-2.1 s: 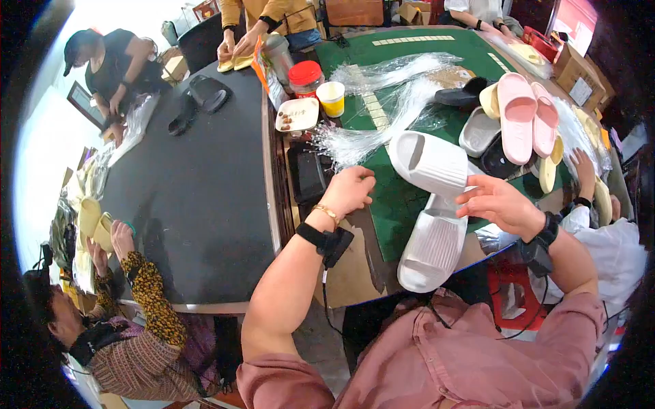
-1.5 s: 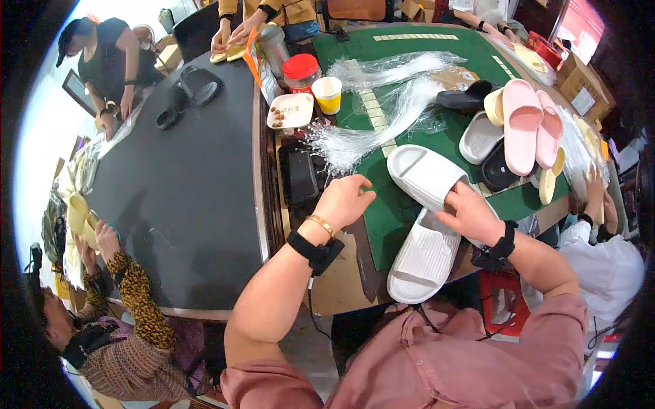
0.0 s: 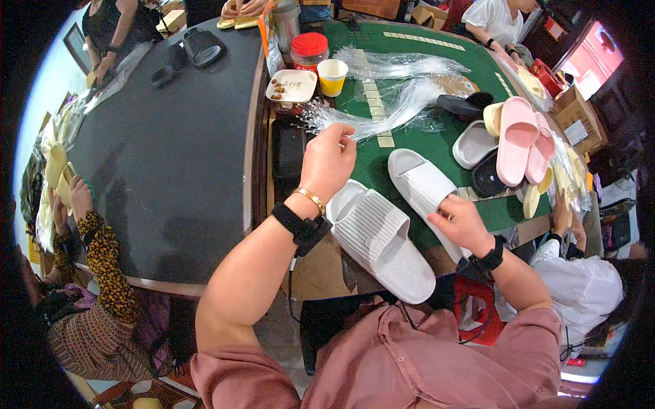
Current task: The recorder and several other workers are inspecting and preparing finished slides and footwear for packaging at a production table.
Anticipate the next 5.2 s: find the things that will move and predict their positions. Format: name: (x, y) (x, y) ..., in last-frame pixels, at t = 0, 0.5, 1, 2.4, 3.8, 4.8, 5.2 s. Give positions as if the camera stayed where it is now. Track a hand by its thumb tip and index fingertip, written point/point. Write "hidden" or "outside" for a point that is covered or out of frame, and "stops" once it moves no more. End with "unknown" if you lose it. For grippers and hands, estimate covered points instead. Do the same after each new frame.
white slide sandal: (434, 199) (420, 205) (433, 199) (424, 218) stops
white slide sandal: (379, 239) (383, 246) (393, 224) (378, 228) stops
left hand: (352, 140)/(349, 134) (380, 215)/(356, 209) (381, 187)/(370, 166) (363, 183)/(351, 180) (359, 181)/(350, 178) (360, 177)/(353, 158) (360, 179)/(353, 159)
right hand: (431, 219)/(439, 214) (406, 244)/(412, 217) (419, 219)/(425, 212) (411, 102)/(408, 93) (457, 110)/(458, 109) (455, 98)/(456, 96) (454, 91)/(452, 90)

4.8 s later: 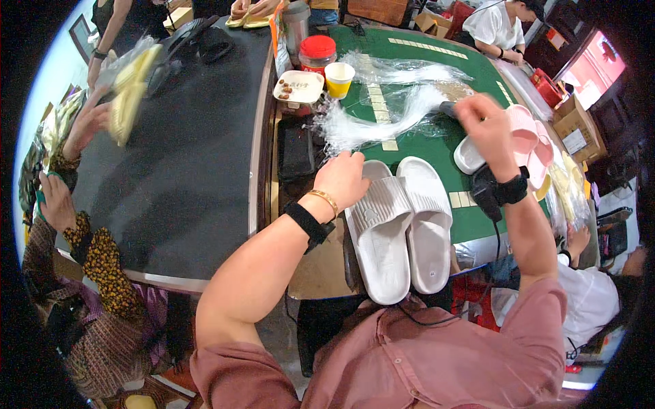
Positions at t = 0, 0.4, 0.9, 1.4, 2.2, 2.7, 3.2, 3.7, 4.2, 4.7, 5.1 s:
white slide sandal: (380, 231) (380, 231) (380, 231) (380, 231) (380, 231) (380, 231) (384, 238) (399, 239) (432, 232) stops
clear plastic tie: (438, 108) (441, 105) (446, 105) (409, 128) (477, 73) (464, 137) (423, 225) (440, 233) (430, 270) (416, 297) (418, 234)
left hand: (366, 181)/(358, 162) (365, 183)/(358, 162) (366, 175)/(358, 159) (359, 162)/(358, 138) (360, 174)/(352, 151) (369, 160)/(371, 139) (399, 214)/(405, 195) (410, 222)/(411, 213) (402, 282)/(395, 277) (393, 305)/(390, 302) (386, 252)/(385, 252)
right hand: (463, 108)/(463, 106) (462, 101)/(460, 100) (471, 98)/(467, 96) (426, 122)/(427, 124) (501, 62)/(500, 61) (494, 141)/(488, 141) (443, 234)/(441, 232) (467, 244)/(462, 243) (443, 272)/(444, 270) (425, 296)/(427, 292) (434, 252)/(432, 234)

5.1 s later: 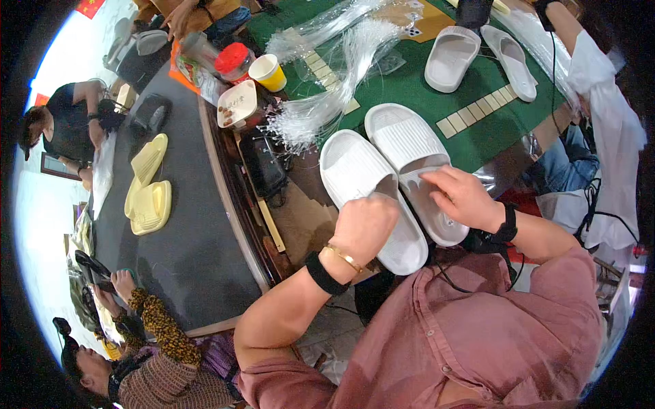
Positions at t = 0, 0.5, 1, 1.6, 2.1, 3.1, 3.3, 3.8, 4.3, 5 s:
clear plastic tie: (409, 184) (401, 176) (362, 132) (361, 122) (357, 140) (356, 150) stops
left hand: (382, 216)/(382, 217) (375, 179)/(370, 178) (317, 159)/(306, 160) (319, 159)/(312, 152) (340, 155)/(336, 140) (353, 161)/(348, 141) stops
right hand: (436, 196)/(426, 178) (438, 189)/(429, 176) (409, 107)/(415, 107) (412, 107)/(412, 105) (387, 138)/(381, 136) (369, 154)/(358, 141) stops

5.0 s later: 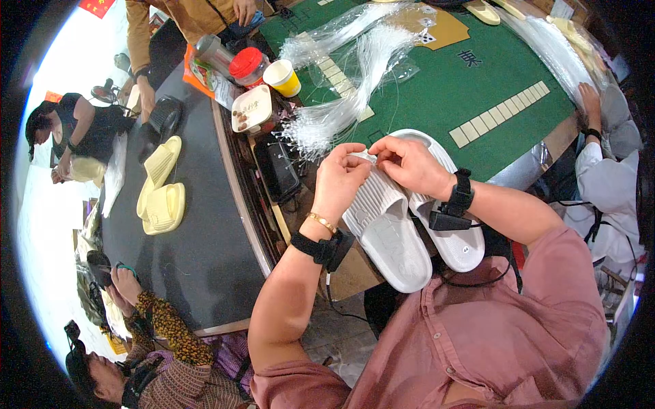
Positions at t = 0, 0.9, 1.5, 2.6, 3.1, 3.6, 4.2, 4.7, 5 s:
left hand: (368, 167)/(361, 149) (368, 165)/(361, 148) (369, 167)/(363, 149) (369, 165)/(369, 161) stops

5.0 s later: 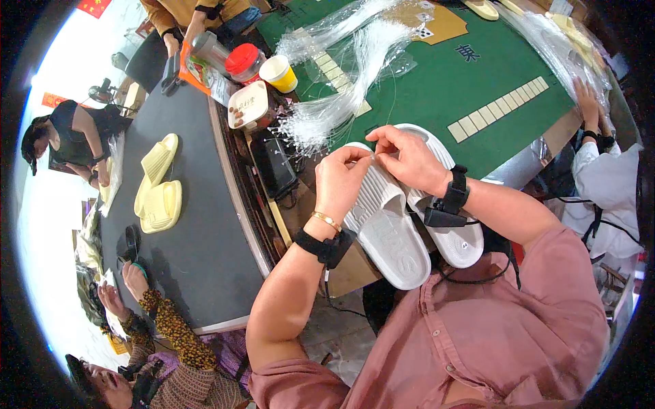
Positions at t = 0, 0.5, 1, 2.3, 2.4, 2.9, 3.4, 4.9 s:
white slide sandal: (438, 197) (438, 197) (438, 197) (474, 152) (500, 125) (516, 60) stops
white slide sandal: (385, 218) (385, 218) (385, 218) (443, 205) (466, 166) (489, 70) stops
yellow slide sandal: (157, 165) (157, 165) (157, 165) (157, 165) (157, 165) (157, 165) (157, 165) (189, 198)
yellow slide sandal: (160, 207) (160, 207) (160, 207) (160, 207) (160, 207) (160, 207) (160, 207) (213, 237)
left hand: (367, 159)/(365, 158) (373, 163)/(370, 160) (360, 151)/(358, 145) (339, 145)/(341, 141) (340, 146)/(341, 141) (358, 149)/(359, 143) (341, 131)/(345, 128) (384, 149)/(386, 148)
right hand: (381, 155)/(373, 139) (381, 159)/(374, 144) (387, 143)/(381, 134) (465, 181)/(471, 178) (487, 143)/(493, 141) (498, 85)/(498, 79) (364, 96)/(361, 91) (226, 190)/(196, 198)

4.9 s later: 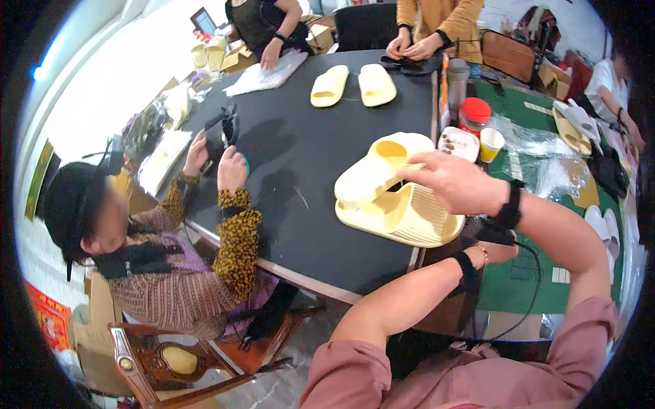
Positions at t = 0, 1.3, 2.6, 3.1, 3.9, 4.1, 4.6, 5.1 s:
yellow slide sandal: (384, 167) (583, 259) (547, 286) stops
yellow slide sandal: (399, 216) (520, 329) (512, 288) (509, 287) (512, 287) stops
clear plastic tie: hidden hidden (497, 231) (522, 224) (533, 274) (534, 274) (524, 289) (534, 279)
left hand: (509, 252)/(509, 252) (514, 265)/(511, 265) (495, 276)/(499, 245) (500, 262)/(497, 237) (506, 277)/(506, 250) (506, 278)/(506, 250) (513, 275)/(522, 265) (508, 263)/(506, 259)
right hand: (435, 194)/(409, 177) (575, 268)/(571, 271) (525, 293)/(530, 293) (547, 239)/(546, 228) (561, 284)/(555, 290) (559, 282)/(554, 287) (530, 315)/(529, 311) (559, 296)/(560, 292)

